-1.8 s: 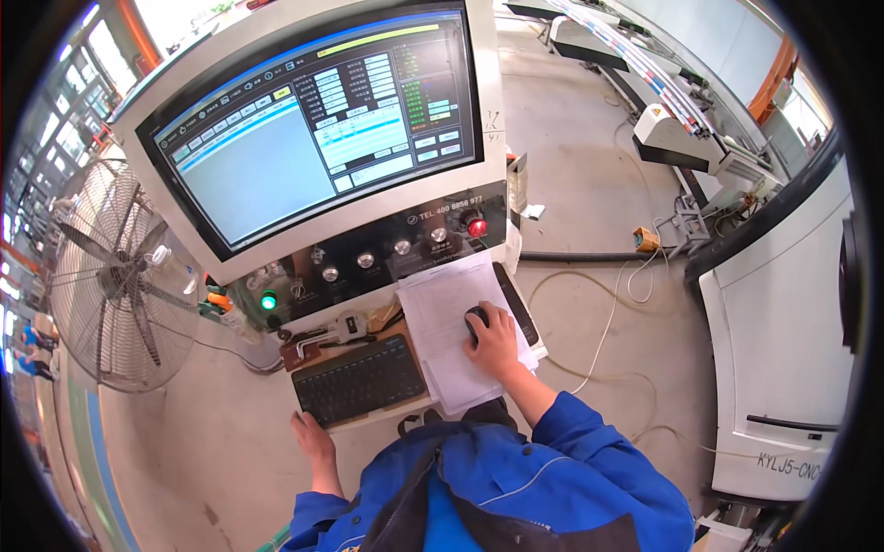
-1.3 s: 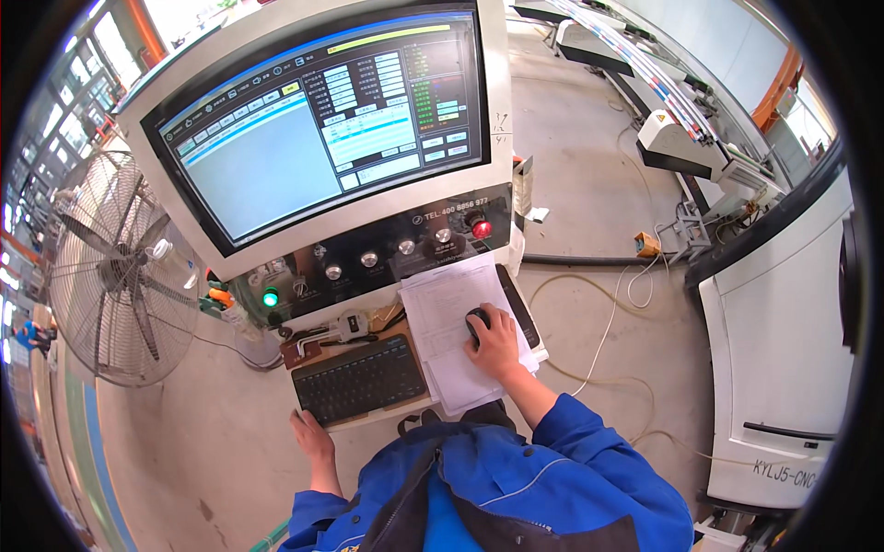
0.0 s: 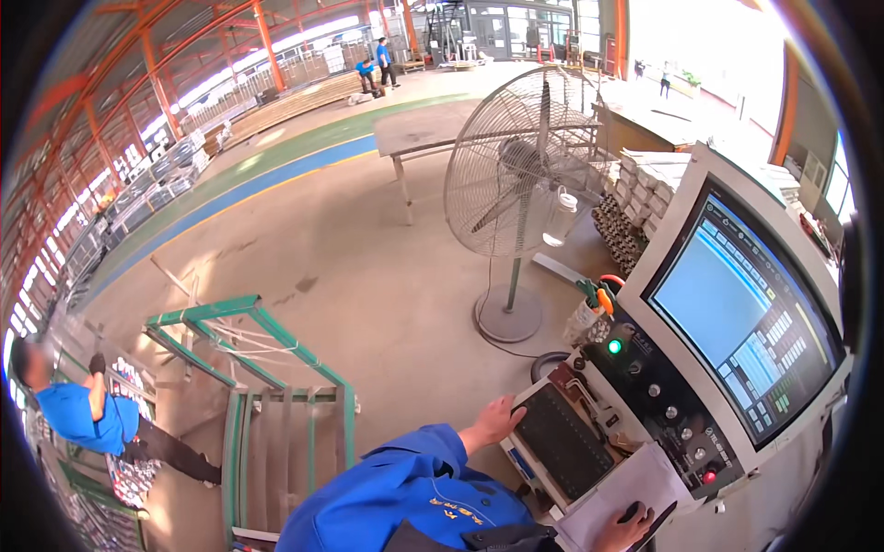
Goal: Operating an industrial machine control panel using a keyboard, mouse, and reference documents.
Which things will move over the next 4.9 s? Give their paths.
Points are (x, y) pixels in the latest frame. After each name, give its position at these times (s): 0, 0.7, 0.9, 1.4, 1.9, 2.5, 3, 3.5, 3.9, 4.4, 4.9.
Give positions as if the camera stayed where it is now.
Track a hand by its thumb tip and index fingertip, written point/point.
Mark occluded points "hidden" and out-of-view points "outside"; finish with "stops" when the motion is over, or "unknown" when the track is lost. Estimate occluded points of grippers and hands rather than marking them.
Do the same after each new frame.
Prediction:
left hand: (523, 411)/(514, 397) (522, 410)/(511, 398) (522, 409)/(511, 397) (517, 410)/(509, 397) (507, 401)/(498, 388) stops
right hand: (626, 506)/(640, 504) (625, 515)/(647, 505) (625, 515)/(647, 507) (613, 520)/(645, 513) (606, 515)/(637, 510) (612, 510)/(642, 505) (681, 489)/(686, 493) (707, 469)/(707, 474) (700, 471)/(703, 476) (697, 472)/(711, 474) (698, 471)/(696, 480)

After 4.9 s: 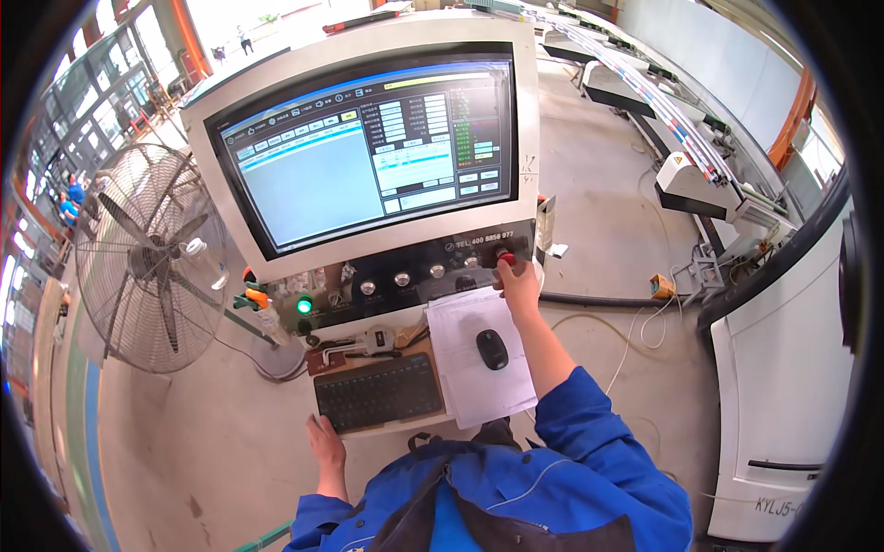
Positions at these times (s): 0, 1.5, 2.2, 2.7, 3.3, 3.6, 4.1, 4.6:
right hand: (499, 264)/(510, 266) (487, 364)/(485, 341) (485, 364)/(483, 342) (484, 364)/(483, 342) (489, 362)/(487, 339) stops

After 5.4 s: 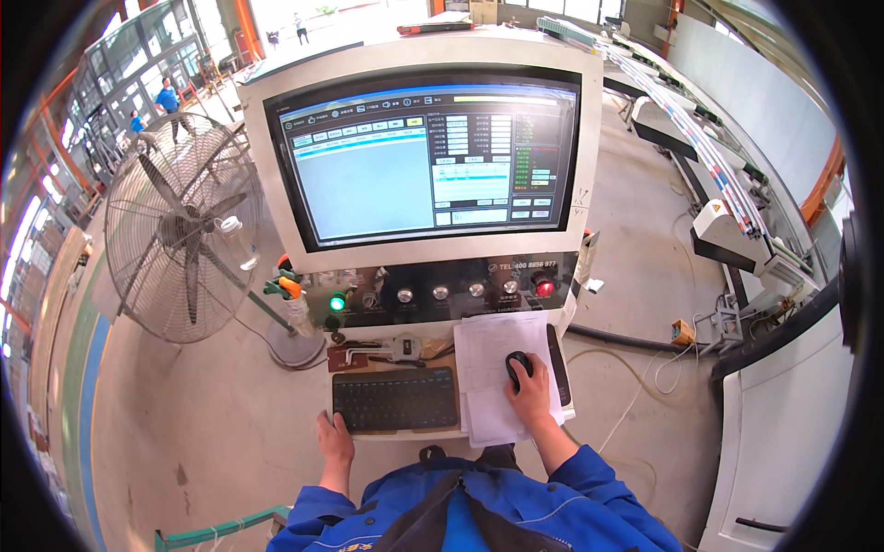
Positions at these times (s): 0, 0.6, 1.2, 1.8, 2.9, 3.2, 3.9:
right hand: (511, 382)/(513, 361) (509, 383)/(513, 362) (511, 383)/(515, 361) (535, 307)/(541, 308) (547, 273)/(549, 282) (539, 306)/(548, 304) (506, 384)/(513, 359)

